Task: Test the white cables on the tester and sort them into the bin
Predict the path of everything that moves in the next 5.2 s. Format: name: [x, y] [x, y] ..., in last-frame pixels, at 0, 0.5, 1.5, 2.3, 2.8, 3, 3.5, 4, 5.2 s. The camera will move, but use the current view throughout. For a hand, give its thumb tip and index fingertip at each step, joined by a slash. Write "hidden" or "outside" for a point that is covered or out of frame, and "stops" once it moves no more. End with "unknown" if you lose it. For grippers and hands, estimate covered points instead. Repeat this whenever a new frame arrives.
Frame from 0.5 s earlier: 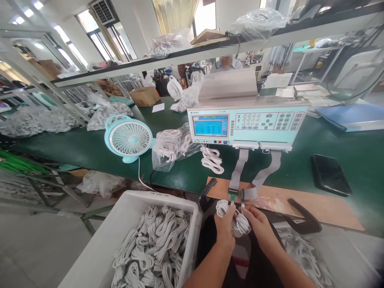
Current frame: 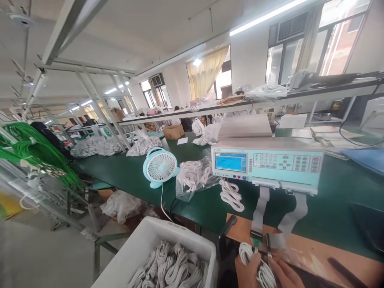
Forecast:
coiled white cable: [246, 254] [247, 253] outside outside [269, 283] [270, 284] [269, 278] [268, 277] hidden

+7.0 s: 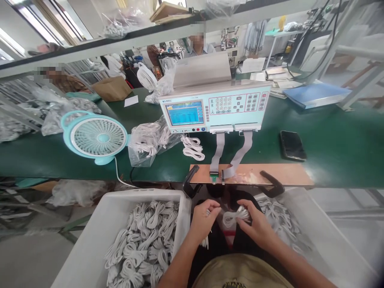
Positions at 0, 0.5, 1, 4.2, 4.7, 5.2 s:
coiled white cable: [236, 216] [228, 213] [227, 223] [222, 195] [223, 195] [224, 207]
coiled white cable: [205, 237] [218, 249] hidden [212, 209] [214, 204] [218, 230]
right hand: [239, 218]/[237, 206] [230, 219]/[226, 212] [225, 212]/[222, 217] unknown

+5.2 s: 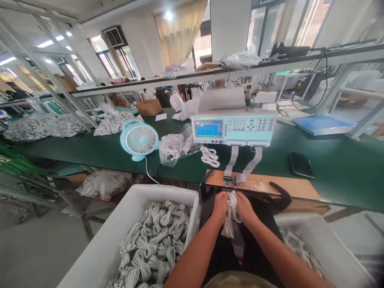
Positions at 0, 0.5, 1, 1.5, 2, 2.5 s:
coiled white cable: [228, 225] [247, 232] [244, 216] [235, 222] [237, 200] [235, 198]
left hand: [232, 192]/[229, 201] [249, 195]/[248, 205] [244, 237]/[253, 236] [235, 202]/[234, 209] [233, 192]/[232, 199] [227, 188]/[228, 197]

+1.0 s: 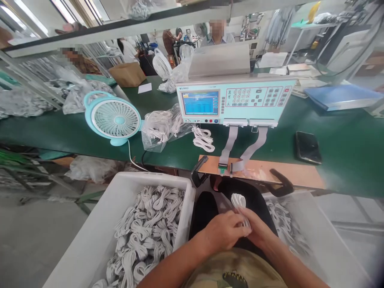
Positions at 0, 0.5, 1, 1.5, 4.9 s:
coiled white cable: [240, 210] [230, 219] [233, 192] [231, 190] hidden
left hand: [239, 233]/[248, 231] [231, 195]/[229, 202] [229, 184]/[228, 190] [222, 178]/[223, 188] [222, 200]/[223, 193]
right hand: [240, 208]/[237, 213] [236, 212]/[230, 210] [233, 180]/[232, 186] [229, 177]/[229, 181] [280, 211]/[284, 209]

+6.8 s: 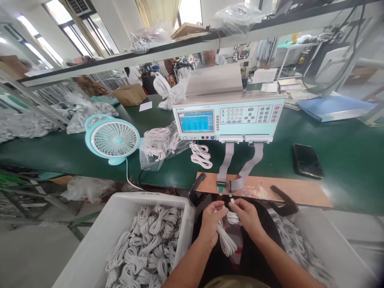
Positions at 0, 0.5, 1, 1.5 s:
coiled white cable: [225, 239] [216, 232] [209, 226] [214, 227]
left hand: [227, 208]/[224, 204] [226, 204]/[226, 213] [226, 198]/[225, 206] [222, 199]/[221, 208]

